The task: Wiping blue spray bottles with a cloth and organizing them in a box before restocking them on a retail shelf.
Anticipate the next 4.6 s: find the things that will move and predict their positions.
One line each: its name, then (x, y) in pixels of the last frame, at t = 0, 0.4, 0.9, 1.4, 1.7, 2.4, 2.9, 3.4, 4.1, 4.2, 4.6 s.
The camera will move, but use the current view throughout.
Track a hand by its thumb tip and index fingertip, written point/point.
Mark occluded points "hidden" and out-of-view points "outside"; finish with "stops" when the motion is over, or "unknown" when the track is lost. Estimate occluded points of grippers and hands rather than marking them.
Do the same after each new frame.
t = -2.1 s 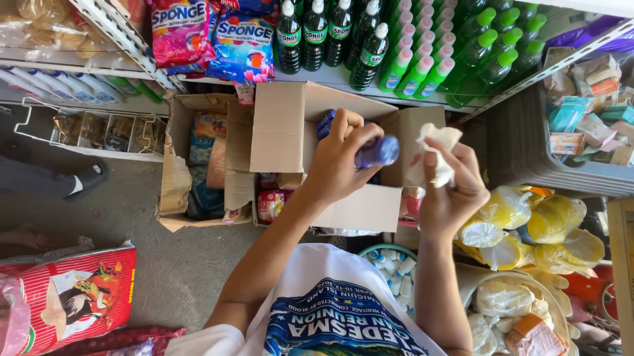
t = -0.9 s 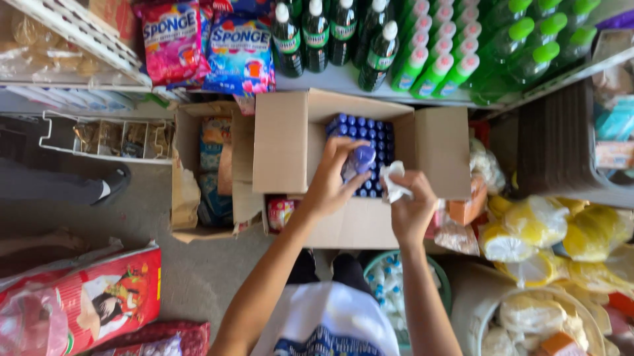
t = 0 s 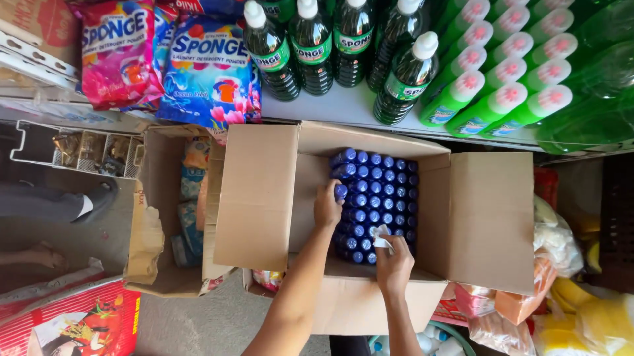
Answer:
white wiping cloth: (380, 236) (380, 232) (429, 190) outside outside hidden outside outside hidden hidden outside
blue spray bottle: (340, 194) (355, 192) (355, 192) (355, 192) (355, 192) (355, 192) (355, 192) hidden hidden hidden hidden
blue spray bottle: hidden hidden hidden outside outside hidden hidden (358, 299) outside outside outside
left hand: (342, 202)/(339, 185) (341, 195)/(333, 182) (385, 191)/(391, 175) outside unknown
right hand: (376, 241)/(378, 240) (377, 235)/(381, 233) (428, 195)/(424, 181) outside outside unknown

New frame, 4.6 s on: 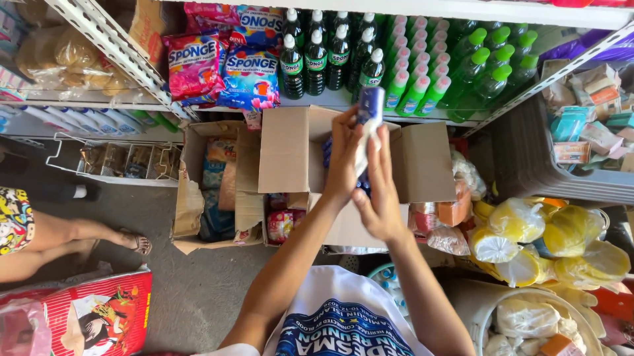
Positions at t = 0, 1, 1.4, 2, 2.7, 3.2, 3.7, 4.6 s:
white wiping cloth: (366, 144) (348, 146) (352, 135) (347, 138) (339, 143) (340, 156) (341, 152) (382, 97)
blue spray bottle: (368, 121) (354, 98) (356, 97) (352, 91) (346, 98) (350, 98) (348, 94) (374, 116)
left hand: (357, 127)/(356, 107) (338, 102)/(340, 79) (350, 109)/(348, 84) (339, 105)/(345, 83) (329, 106)/(333, 80) (332, 104)/(330, 78) (333, 105)/(340, 82) (374, 130)/(374, 97)
right hand: (352, 192)/(371, 139) (339, 195)/(348, 149) (337, 193)/(354, 136) (334, 193)/(349, 136) (331, 196)/(339, 145) (332, 209)/(340, 159) (328, 207)/(342, 151) (371, 151)/(390, 84)

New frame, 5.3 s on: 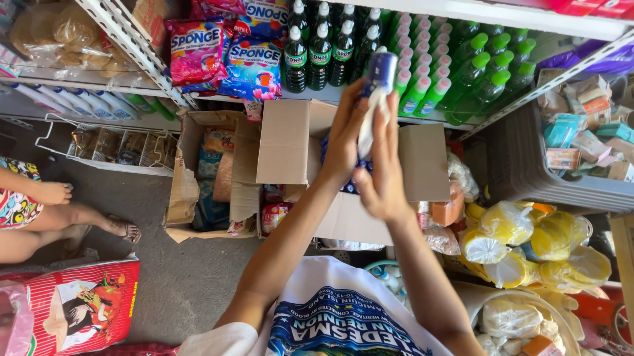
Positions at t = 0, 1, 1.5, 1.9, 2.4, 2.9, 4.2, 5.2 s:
white wiping cloth: (369, 121) (389, 88) (393, 97) (345, 145) (352, 146) (364, 143) (349, 152) (373, 114)
blue spray bottle: (376, 94) (377, 108) (382, 108) (350, 101) (356, 92) (365, 100) (354, 100) (370, 101)
left hand: (366, 105)/(370, 80) (381, 134)/(378, 101) (376, 131)/(379, 107) (338, 105)/(337, 80) (348, 97)/(335, 69) (351, 102)/(357, 79) (350, 105)/(344, 80) (365, 117)/(361, 87)
right hand: (355, 174)/(378, 110) (379, 134)/(396, 73) (379, 140)/(398, 80) (340, 186)/(344, 146) (343, 185)/(352, 138) (351, 179)/(368, 126) (339, 197)/(350, 145) (361, 163)/(379, 99)

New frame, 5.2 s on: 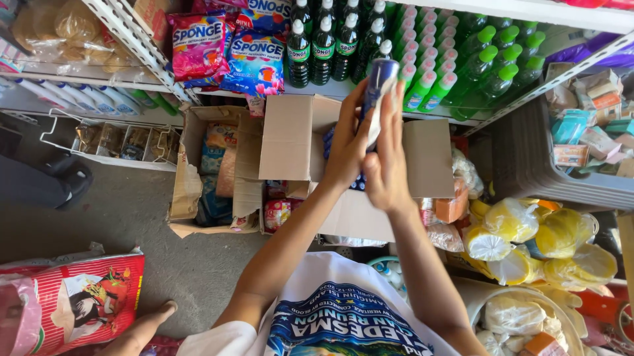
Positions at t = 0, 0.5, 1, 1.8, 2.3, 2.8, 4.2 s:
white wiping cloth: (380, 111) (404, 85) (405, 81) (365, 124) (400, 93) (392, 84) (369, 107)
blue spray bottle: (376, 97) (387, 114) (387, 121) (372, 96) (387, 99) (379, 106) (350, 133)
left hand: (371, 113)/(368, 83) (388, 131)/(390, 101) (385, 127)/(393, 101) (357, 106)/(364, 85) (378, 109)/(383, 81) (388, 124)/(386, 98) (360, 155)/(356, 117)
right hand: (367, 160)/(386, 95) (396, 133)/(412, 73) (399, 129)/(415, 66) (348, 180)/(367, 123) (373, 141)/(402, 87) (381, 131)/(394, 70) (363, 130)/(370, 101)

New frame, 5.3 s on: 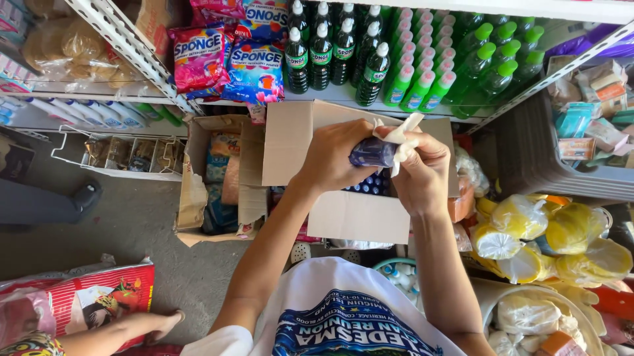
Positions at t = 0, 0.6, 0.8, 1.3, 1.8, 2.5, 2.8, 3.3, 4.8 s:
white wiping cloth: (403, 138) (397, 132) (441, 118) (403, 130) (396, 131) (413, 130) (408, 133) (437, 117) (390, 137)
blue spray bottle: (373, 153) (382, 164) (384, 139) (377, 135) (374, 136) (384, 146) (382, 140) (367, 130) (356, 117)
left hand: (387, 156)/(376, 144) (382, 158)/(382, 150) (397, 169)/(398, 119) (382, 133)/(365, 126) (385, 130)/(366, 125) (389, 142)/(376, 130) (392, 151)/(374, 128) (399, 137)/(374, 110) (350, 96)/(361, 102)
right hand: (399, 151)/(395, 142) (403, 136)/(399, 134) (446, 121)/(444, 116) (403, 138)/(401, 131) (398, 136)/(395, 137) (414, 131)/(404, 134) (420, 127)/(407, 130) (458, 108)/(438, 112) (387, 134)/(391, 134)

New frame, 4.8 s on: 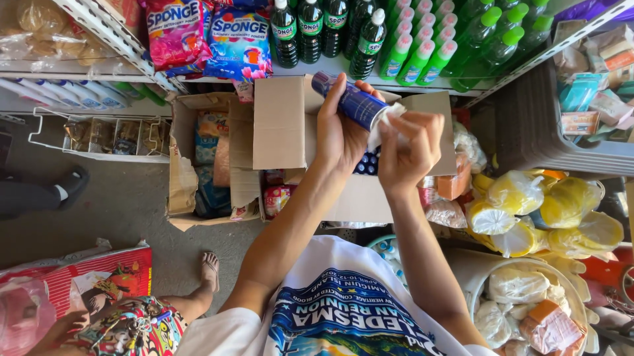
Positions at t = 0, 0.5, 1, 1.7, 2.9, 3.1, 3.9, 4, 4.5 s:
white wiping cloth: (386, 121) (400, 140) (389, 139) (355, 137) (350, 117) (360, 83) outside outside outside
blue spray bottle: (350, 100) (350, 88) (366, 86) (345, 102) (334, 112) hidden hidden hidden hidden
left hand: (342, 77)/(355, 83) (363, 80)/(337, 65) (383, 102)/(359, 62) (347, 114)/(345, 95) (333, 103)/(332, 105) (370, 94)/(362, 75) outside outside outside
right hand: (383, 118)/(387, 117) (390, 127)/(390, 124) (401, 129)/(396, 118) (352, 132)/(356, 118) (349, 105)/(349, 100) (364, 73)/(368, 59) outside outside outside

